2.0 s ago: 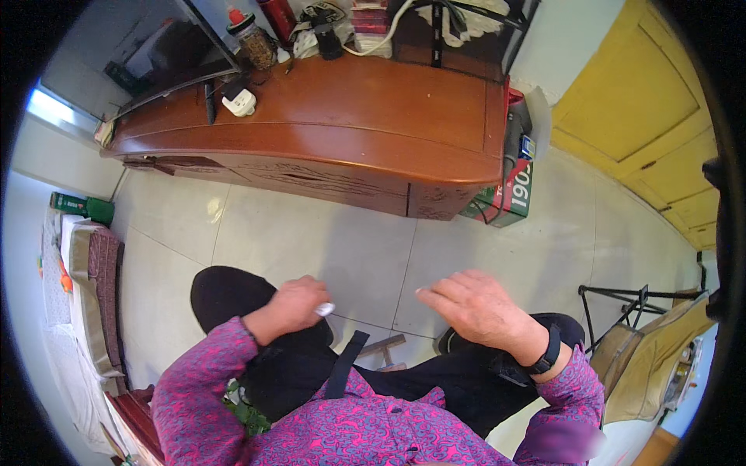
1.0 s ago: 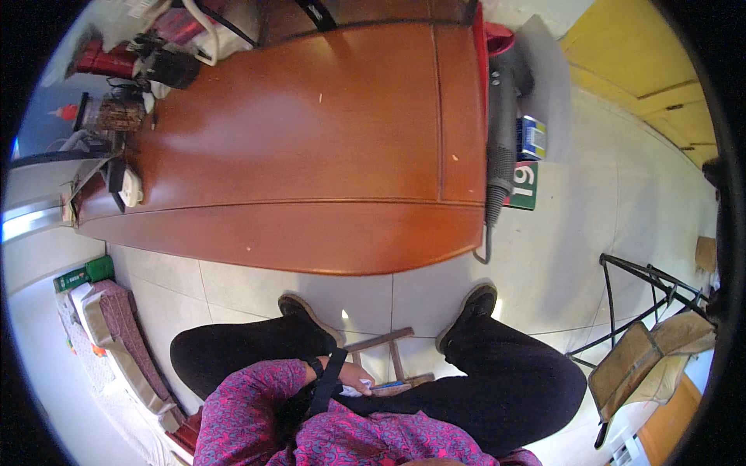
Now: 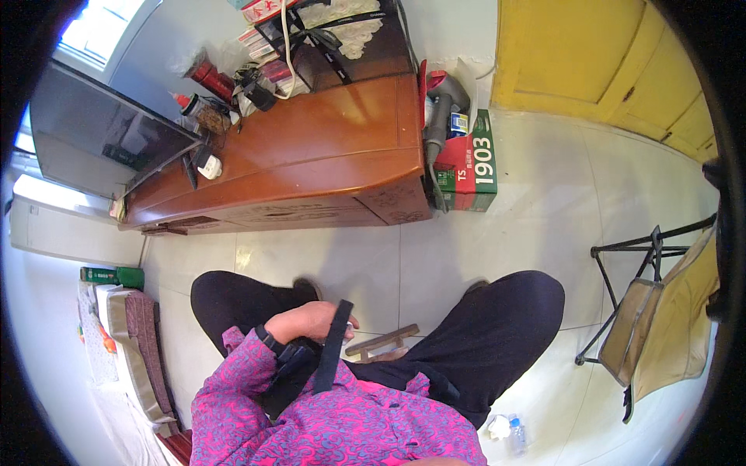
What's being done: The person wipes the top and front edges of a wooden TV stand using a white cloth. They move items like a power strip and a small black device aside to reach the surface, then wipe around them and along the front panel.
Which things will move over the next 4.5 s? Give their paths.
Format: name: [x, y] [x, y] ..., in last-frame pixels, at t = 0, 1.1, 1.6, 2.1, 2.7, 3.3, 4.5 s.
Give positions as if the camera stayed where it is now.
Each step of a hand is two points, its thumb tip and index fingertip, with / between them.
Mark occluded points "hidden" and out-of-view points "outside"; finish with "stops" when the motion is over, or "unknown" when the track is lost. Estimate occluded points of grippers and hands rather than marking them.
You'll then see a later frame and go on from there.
white cloth: [350, 329] [240, 172] [305, 150] [296, 127] [292, 108] [369, 129] [421, 138]
left hand: [350, 338]/[351, 326] [240, 161]/[231, 153] [300, 159]/[300, 140] [287, 136]/[289, 118] [286, 115]/[286, 101] [350, 133]/[365, 114] [405, 144]/[426, 122]
right hand: [458, 404]/[452, 403] [296, 214]/[287, 208] [306, 261]/[290, 251] [323, 289]/[312, 276] [324, 305]/[315, 291] [336, 310]/[342, 306] [339, 312]/[341, 307]

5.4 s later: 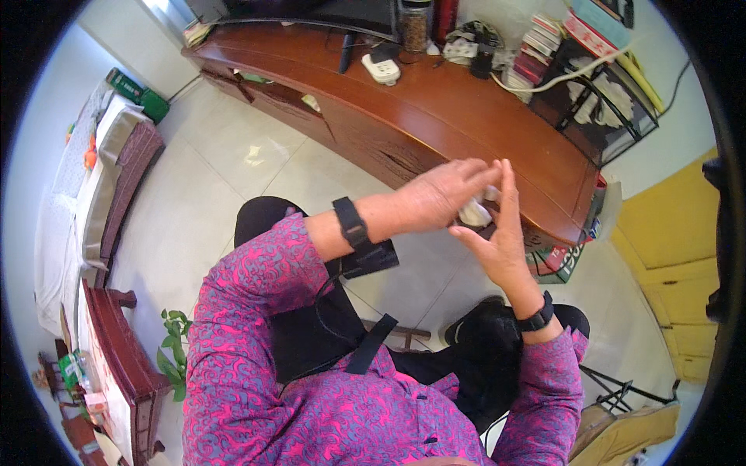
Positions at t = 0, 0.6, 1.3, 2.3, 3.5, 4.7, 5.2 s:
white cloth: [476, 210] [470, 217] [524, 171] [491, 103] [533, 177] [552, 199] [375, 104]
small wooden folding stool: [402, 337] [402, 337] [402, 337] [402, 337] [402, 337] [309, 274] [312, 260]
left hand: [459, 209]/[498, 167] [440, 234]/[475, 202] [379, 204]/[406, 192] [346, 209]/[363, 198] [349, 244]/[350, 244] [277, 254]/[274, 249] [282, 132]/[290, 125]
right hand: [454, 228]/[503, 162] [458, 229]/[472, 174] [512, 170]/[525, 154] [491, 114]/[494, 95] [537, 191]/[541, 169] [546, 211]/[557, 185] [367, 110]/[368, 92]

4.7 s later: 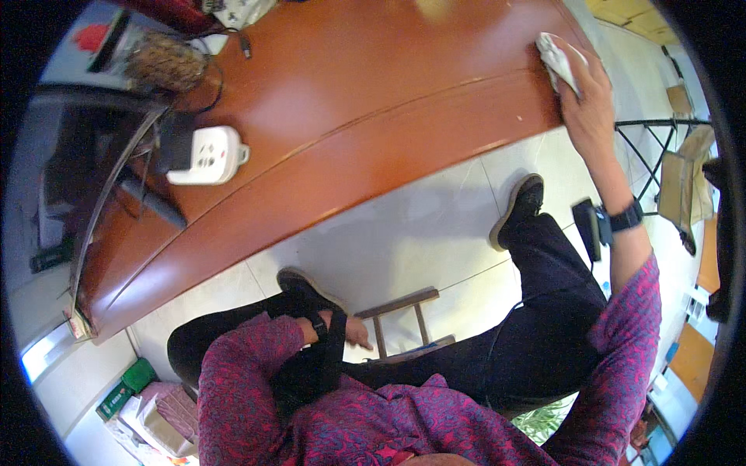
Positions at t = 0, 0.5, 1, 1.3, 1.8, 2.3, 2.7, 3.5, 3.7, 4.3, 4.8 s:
white cloth: [558, 62] [266, 215] [530, 128] [472, 135] [510, 124] [489, 132] [484, 137] [493, 136] [509, 128] [439, 154] [426, 177]
left hand: [366, 352]/[354, 347] [245, 334]/[236, 318] [197, 351]/[199, 347] [192, 346]/[195, 344] [190, 346]/[193, 345] [188, 346]/[192, 344] [189, 351]/[194, 349] [191, 355]/[196, 353] [192, 356]/[196, 353] [196, 359]/[199, 357] [198, 346]/[198, 341]
right hand: [560, 79]/[552, 40] [270, 231]/[237, 220] [528, 128]/[538, 116] [477, 127]/[492, 118] [511, 116]/[518, 107] [496, 128]/[496, 121] [490, 126]/[487, 124] [489, 132]/[504, 123] [499, 125]/[523, 119] [442, 145]/[448, 139] [427, 163]/[432, 155]

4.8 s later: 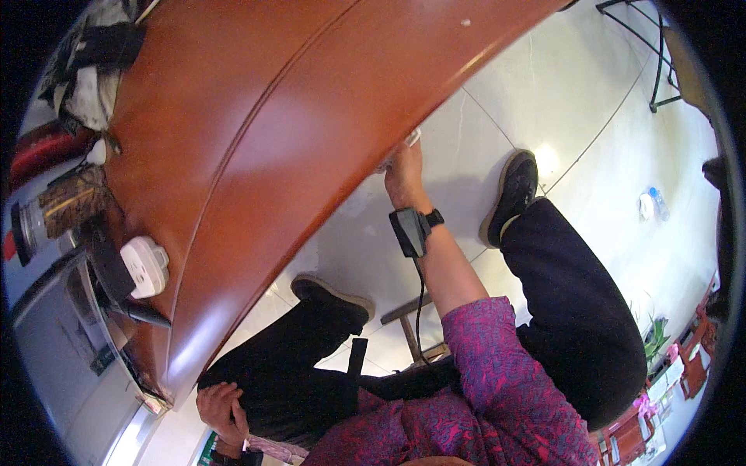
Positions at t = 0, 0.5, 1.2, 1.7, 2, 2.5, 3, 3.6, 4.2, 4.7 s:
white cloth: [404, 143] [380, 139] [452, 51] [443, 62] [420, 106] [387, 126] [352, 150] [373, 146] [349, 160] [372, 153]
left hand: [237, 400]/[238, 395] [238, 403]/[241, 398] [237, 425]/[234, 412] [236, 429]/[233, 416] [236, 432]/[234, 420] [242, 432]/[240, 418] stops
right hand: [397, 128]/[401, 115] [368, 122]/[389, 95] [434, 53]/[466, 25] [433, 75]/[462, 44] [425, 93]/[427, 83] [373, 127]/[415, 83] [335, 165]/[366, 129] [359, 150]/[374, 123] [343, 168]/[368, 135] [365, 144]/[368, 133]

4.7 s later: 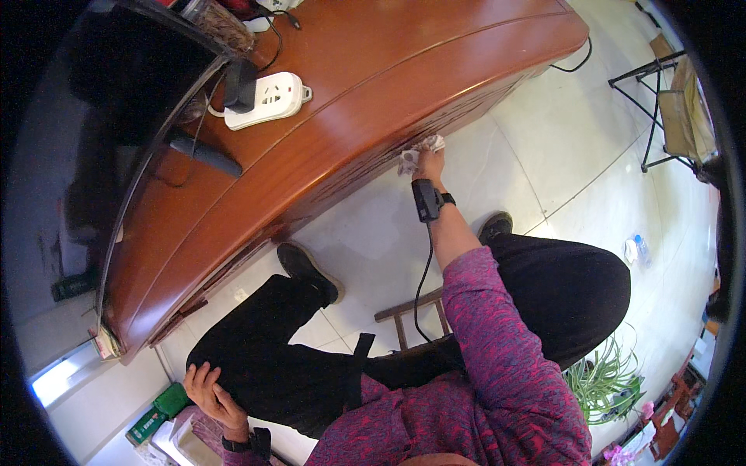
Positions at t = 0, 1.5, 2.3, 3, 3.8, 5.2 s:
white cloth: [422, 153] [426, 125] [335, 178] [371, 160] [420, 145] [277, 267]
left hand: [214, 383]/[216, 370] [217, 383]/[219, 369] [215, 386]/[217, 374] [216, 391]/[218, 380] stops
right hand: [419, 143]/[423, 136] [419, 118]/[448, 101] [330, 172]/[365, 145] [360, 154]/[384, 136] [418, 133]/[426, 126] [272, 252]/[264, 243]

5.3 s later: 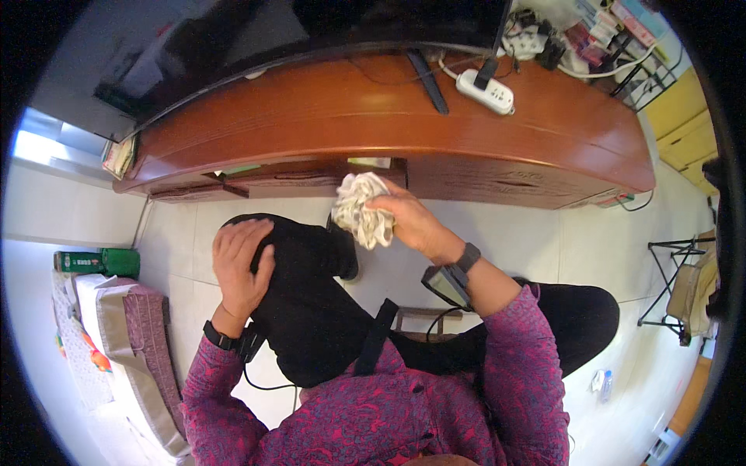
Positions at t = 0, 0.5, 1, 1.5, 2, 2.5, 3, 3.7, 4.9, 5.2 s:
white cloth: [365, 209] [402, 211] [512, 106] [538, 97] [522, 81] [597, 138] [629, 176] [522, 132] [455, 104] [464, 119]
left hand: [273, 249]/[268, 225] [382, 215]/[410, 197] [411, 201]/[427, 193] [409, 201]/[419, 199] [417, 210]/[424, 209] [402, 212]/[412, 209] [396, 205]/[404, 203] [440, 186]/[451, 169] [419, 198]/[428, 187] [412, 201]/[422, 189]
right hand: [369, 202]/[355, 181] [400, 249]/[383, 202] [507, 124]/[509, 87] [541, 110]/[532, 86] [537, 91]/[523, 68] [600, 152]/[598, 127] [621, 178]/[625, 158] [537, 147]/[514, 124] [456, 104]/[444, 80] [469, 128]/[455, 106]

